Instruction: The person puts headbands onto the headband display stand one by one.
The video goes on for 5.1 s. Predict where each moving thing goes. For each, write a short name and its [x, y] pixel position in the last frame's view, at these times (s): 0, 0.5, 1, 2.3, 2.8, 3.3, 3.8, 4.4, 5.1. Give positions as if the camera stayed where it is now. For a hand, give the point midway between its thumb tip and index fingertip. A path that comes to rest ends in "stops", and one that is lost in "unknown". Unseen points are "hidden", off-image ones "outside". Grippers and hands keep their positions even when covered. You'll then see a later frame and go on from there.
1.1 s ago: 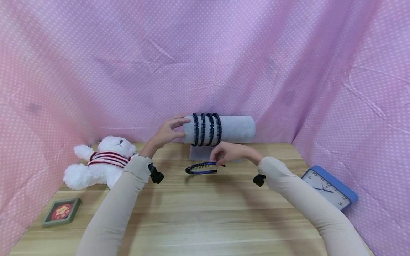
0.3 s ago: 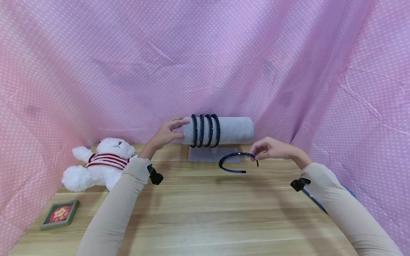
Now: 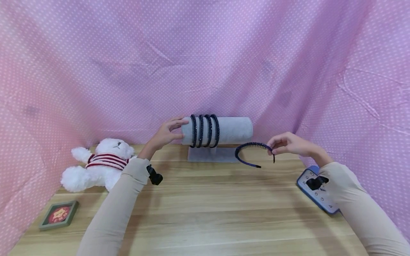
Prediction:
dark blue toothed headband: [254, 152] [273, 139] [264, 127] [248, 129] [247, 129] [247, 129] [246, 130] [240, 130] [234, 130]
right hand: [269, 152] [289, 142] [274, 134] [253, 134] [250, 127] [248, 121] [246, 117] [240, 122] [234, 126]

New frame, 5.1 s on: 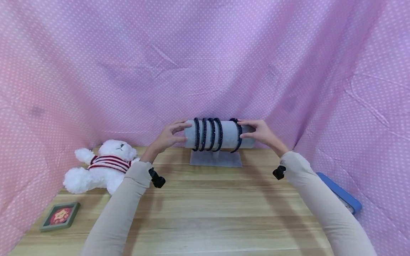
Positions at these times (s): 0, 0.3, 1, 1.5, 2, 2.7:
dark blue toothed headband: [238, 134] [235, 134] [231, 134] [228, 133] stops
right hand: [238, 130] [235, 131] [231, 132] [227, 132] [226, 132] [224, 132]

